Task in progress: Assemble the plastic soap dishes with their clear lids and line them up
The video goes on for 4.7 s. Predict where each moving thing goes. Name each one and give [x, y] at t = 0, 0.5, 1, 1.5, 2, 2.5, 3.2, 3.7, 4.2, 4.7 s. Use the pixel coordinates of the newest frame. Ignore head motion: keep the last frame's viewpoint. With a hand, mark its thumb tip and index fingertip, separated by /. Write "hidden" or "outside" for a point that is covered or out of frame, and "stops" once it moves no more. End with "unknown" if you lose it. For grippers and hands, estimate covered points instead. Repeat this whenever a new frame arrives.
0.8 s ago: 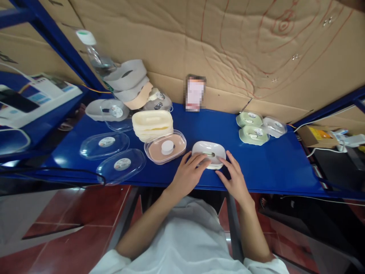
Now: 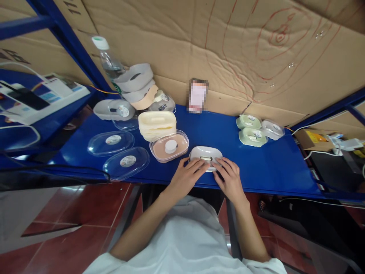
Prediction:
grey soap dish: [206, 157] [201, 159] [207, 157] [207, 156] [204, 159] [204, 159] [215, 167] [275, 147] [272, 142] [276, 144]
clear lid with sticker: [127, 162] [127, 162] [127, 162] [128, 169] [181, 180] [208, 156] [218, 164] [277, 145] [273, 139] [276, 141]
left hand: [199, 171]/[209, 165] [192, 174]/[206, 168] [148, 171]/[147, 166] [131, 179]/[129, 165] [173, 198]/[181, 184] [201, 171]/[211, 161] [202, 175]/[206, 160] [200, 174]/[206, 167] [160, 161]/[148, 147] [127, 155]/[115, 138]
right hand: [215, 173]/[210, 164] [210, 175]/[206, 166] [214, 172]/[213, 160] [214, 172]/[211, 163] [216, 173]/[218, 157] [213, 173]/[214, 158] [223, 180]/[225, 165] [283, 156]/[286, 147] [265, 143]/[277, 130] [183, 158]/[179, 140]

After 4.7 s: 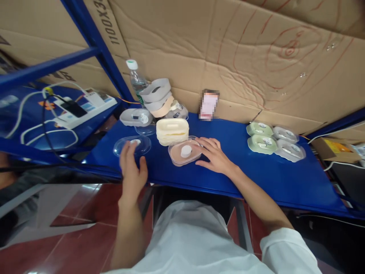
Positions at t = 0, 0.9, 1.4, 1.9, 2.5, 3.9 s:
grey soap dish: [155, 90] [155, 90] [154, 89] [220, 133] [229, 159] [223, 169]
cream drip tray: [172, 127] [172, 127] [172, 127] [172, 127] [171, 122] [209, 178]
clear lid with sticker: [133, 145] [150, 149] stops
left hand: [146, 157]/[138, 141] [154, 157]/[149, 146] [154, 158]/[150, 147] [154, 143]/[149, 127] [163, 137]/[159, 133] [182, 169]/[186, 158]
right hand: [195, 163]/[191, 146] [195, 163]/[191, 155] [143, 101]/[147, 95] [235, 137]/[229, 145] [233, 175]/[236, 163] [231, 185]/[228, 177]

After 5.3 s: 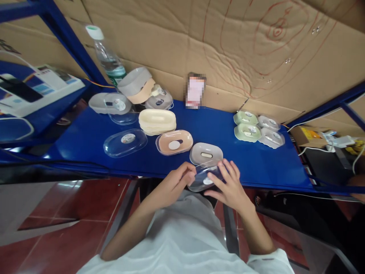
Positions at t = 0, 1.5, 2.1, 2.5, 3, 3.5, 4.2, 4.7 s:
grey soap dish: [206, 155] [208, 160] [270, 154] [271, 152] stops
clear lid with sticker: [205, 177] [209, 158] [271, 151] [272, 149] stops
grey soap dish: [135, 81] [135, 81] [135, 81] [135, 81] [135, 81] [128, 85] [214, 131] [216, 147]
left hand: [193, 172]/[193, 179] [199, 170]/[197, 157] [145, 154]/[146, 152] [132, 152]/[113, 135] [129, 152]/[120, 141] [130, 151]/[120, 140] [141, 141]/[139, 128] [148, 129]/[147, 126]
right hand: [207, 189]/[206, 174] [209, 173]/[211, 156] [272, 160]/[273, 153] [271, 156]/[276, 145] [182, 140]/[174, 137] [134, 97]/[120, 81] [214, 139]/[213, 135] [212, 162]/[210, 150]

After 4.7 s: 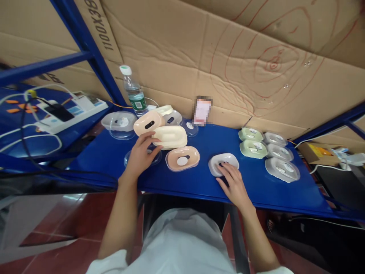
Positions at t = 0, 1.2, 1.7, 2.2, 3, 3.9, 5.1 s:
grey soap dish: [223, 164] [222, 176] [212, 178] [215, 177] [218, 176] [256, 168] [257, 168]
cream drip tray: [169, 136] [205, 180] hidden hidden hidden hidden hidden
clear lid with sticker: [143, 158] [143, 158] [144, 156] [140, 172] [220, 174] [257, 166] [258, 166]
clear lid with sticker: [182, 161] [182, 161] [182, 161] [182, 161] [182, 161] [183, 161] [135, 156]
left hand: [160, 146]/[159, 143] [174, 182]/[178, 177] [151, 167]/[143, 155] [145, 184]/[133, 161] [216, 190]/[216, 169] [179, 172]/[180, 162] [136, 168]/[135, 161]
right hand: [220, 179]/[217, 167] [215, 188]/[213, 176] [209, 193]/[205, 181] [212, 194]/[221, 177] [227, 190]/[230, 173] [258, 179]/[270, 167] [196, 168]/[191, 163]

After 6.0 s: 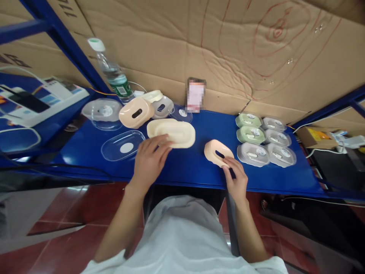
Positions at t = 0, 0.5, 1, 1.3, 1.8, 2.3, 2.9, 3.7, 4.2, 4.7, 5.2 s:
pink soap dish: [219, 154] [195, 159] [185, 158] [183, 158] [182, 157] [184, 157] [183, 157] [221, 126] [227, 117] stops
cream drip tray: [171, 133] [192, 172] [187, 170] [185, 171] [185, 170] [187, 169] hidden hidden hidden hidden hidden
clear lid with sticker: [182, 115] [182, 115] [182, 115] [182, 115] [187, 120] [192, 145] [186, 155] [223, 123] [228, 114] stops
clear lid with sticker: [124, 146] [124, 146] [124, 146] [124, 146] [124, 146] [124, 146] [124, 146] [124, 146] [124, 146] [161, 158] [186, 141]
left hand: [170, 149]/[173, 144] [184, 173]/[190, 163] [176, 169]/[181, 162] [175, 169]/[180, 162] [175, 169]/[180, 163] [177, 167]/[172, 148] [177, 167]/[173, 151] [154, 162]/[153, 152] [133, 158]/[125, 150] [154, 170]/[155, 171] [158, 142]/[159, 135]
right hand: [225, 167]/[223, 160] [200, 175]/[196, 166] [187, 131]/[183, 119] [188, 137]/[187, 128] [187, 133]/[187, 127] [200, 157]/[195, 146] [191, 170]/[186, 159] [218, 143]/[219, 127] [215, 131]/[215, 119] [189, 155]/[182, 143] [196, 148]/[194, 147]

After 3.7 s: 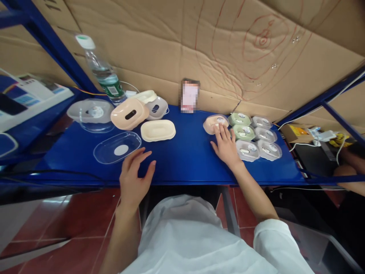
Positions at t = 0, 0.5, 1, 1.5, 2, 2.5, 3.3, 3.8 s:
pink soap dish: [216, 125] [220, 116] stops
clear lid with sticker: [217, 123] [221, 114] stops
pink soap dish: [130, 114] [130, 114] [130, 114] [130, 114] [130, 114] [128, 114] [161, 145] [166, 156]
cream drip tray: [158, 130] [158, 130] [158, 130] [160, 129] [164, 146] [163, 154] [154, 160] [168, 167]
clear lid with sticker: [118, 148] [119, 147] [160, 158] [185, 140] [195, 140] [192, 139] [192, 139] [188, 143]
left hand: [153, 162]/[151, 153] [130, 160]/[121, 152] [153, 171]/[153, 171] [154, 143]/[155, 136] [158, 160]/[159, 158] [158, 166]/[158, 165] [133, 150]/[127, 135] [159, 169]/[158, 158]
right hand: [213, 141]/[214, 126] [210, 130]/[209, 119] [187, 154]/[180, 143] [193, 147]/[191, 146] [205, 128]/[202, 125] [158, 129]/[143, 122] [167, 153]/[158, 151] [182, 156]/[177, 142]

